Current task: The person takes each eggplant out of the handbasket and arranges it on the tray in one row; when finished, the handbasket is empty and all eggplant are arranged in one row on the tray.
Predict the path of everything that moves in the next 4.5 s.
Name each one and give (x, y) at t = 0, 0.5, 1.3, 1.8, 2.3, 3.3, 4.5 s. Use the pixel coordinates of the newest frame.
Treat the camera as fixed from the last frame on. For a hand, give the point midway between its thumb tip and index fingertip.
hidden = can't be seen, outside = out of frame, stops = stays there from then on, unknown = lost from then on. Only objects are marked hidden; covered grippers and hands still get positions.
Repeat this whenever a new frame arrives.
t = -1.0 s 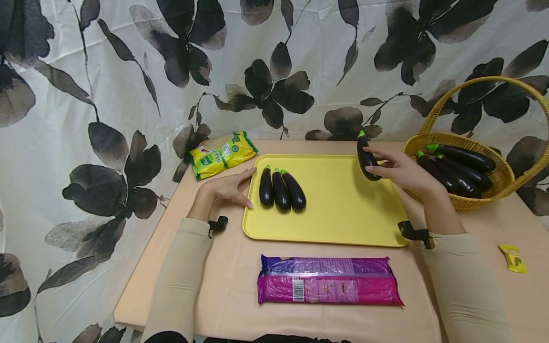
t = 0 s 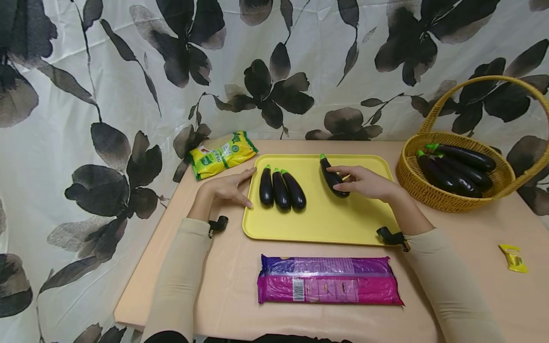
small dark eggplant with green stem: (333, 178) (323, 185) (313, 190) stops
right hand: (330, 178) (319, 187) (312, 190) (311, 190) (311, 191) (337, 165) (412, 141)

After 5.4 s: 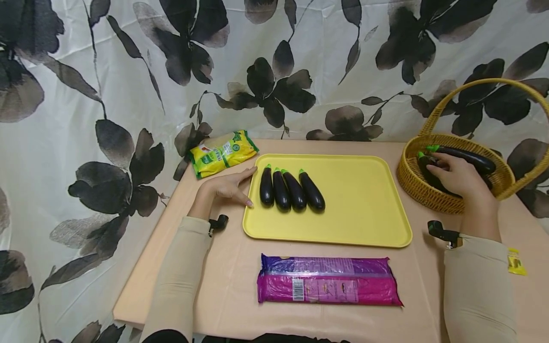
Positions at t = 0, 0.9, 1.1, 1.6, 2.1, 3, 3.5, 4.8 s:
small dark eggplant with green stem: (431, 172) (431, 169) (428, 166) (432, 157) (428, 149) (383, 149) (364, 160) (345, 180)
right hand: (433, 157) (433, 163) (429, 164) (433, 154) (426, 141) (382, 141) (361, 153) (338, 177)

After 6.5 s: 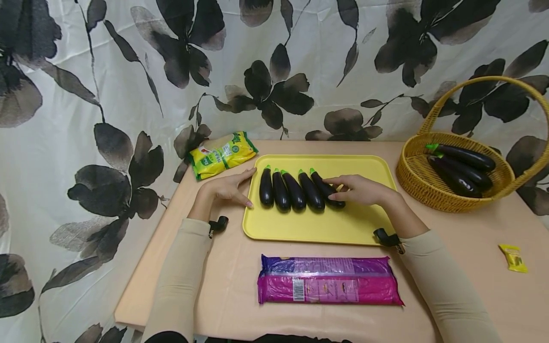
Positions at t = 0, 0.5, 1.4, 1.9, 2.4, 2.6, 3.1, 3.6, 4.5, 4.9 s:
long purple eggplant with dull stem: (455, 177) (455, 177) (455, 177) (455, 177) (455, 177) (455, 177) (455, 177) (445, 178) (441, 174) (439, 172)
right hand: (326, 190) (327, 190) (349, 167) (401, 144) (423, 145) (428, 146) (439, 157) (440, 164) unknown

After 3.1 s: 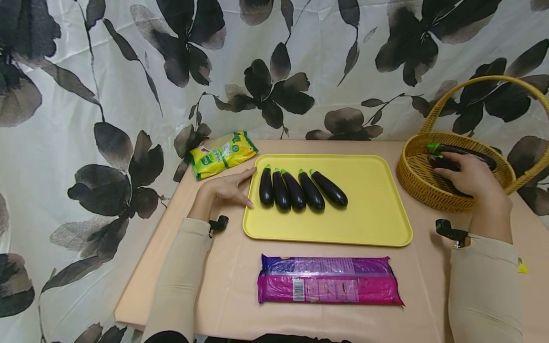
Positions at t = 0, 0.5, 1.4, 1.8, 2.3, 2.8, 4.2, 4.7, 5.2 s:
long purple eggplant with dull stem: (452, 179) (446, 178) (442, 173) (440, 171) (439, 161) (419, 155) (362, 170) (351, 183) (347, 188)

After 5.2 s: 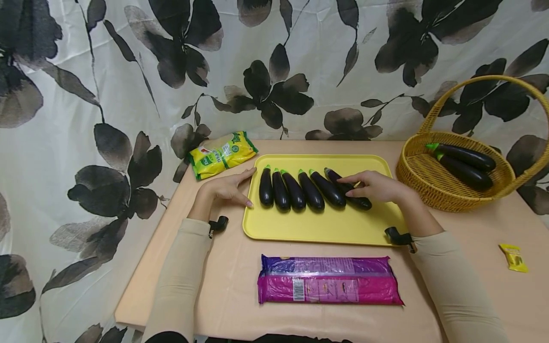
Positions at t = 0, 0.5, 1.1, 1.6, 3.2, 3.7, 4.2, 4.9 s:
long dark eggplant with green stem: (465, 156) (465, 156) (465, 156) (465, 156) (458, 158) (449, 163) (443, 169) (441, 158)
right hand: (342, 188) (339, 188) (338, 188) (338, 186) (451, 149) (442, 156) (442, 160) (439, 145)

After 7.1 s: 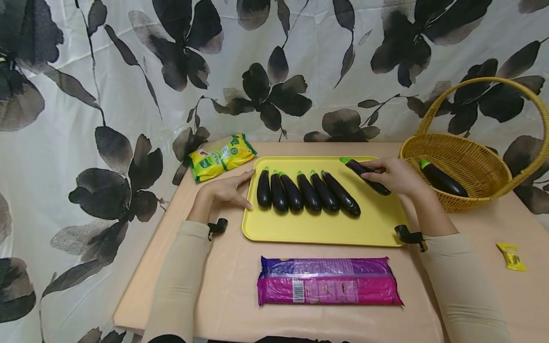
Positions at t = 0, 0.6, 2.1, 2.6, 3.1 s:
long dark eggplant with green stem: (367, 176) (363, 186) (356, 193) stops
right hand: (361, 169) (355, 181) (363, 168) (397, 148) (422, 145)

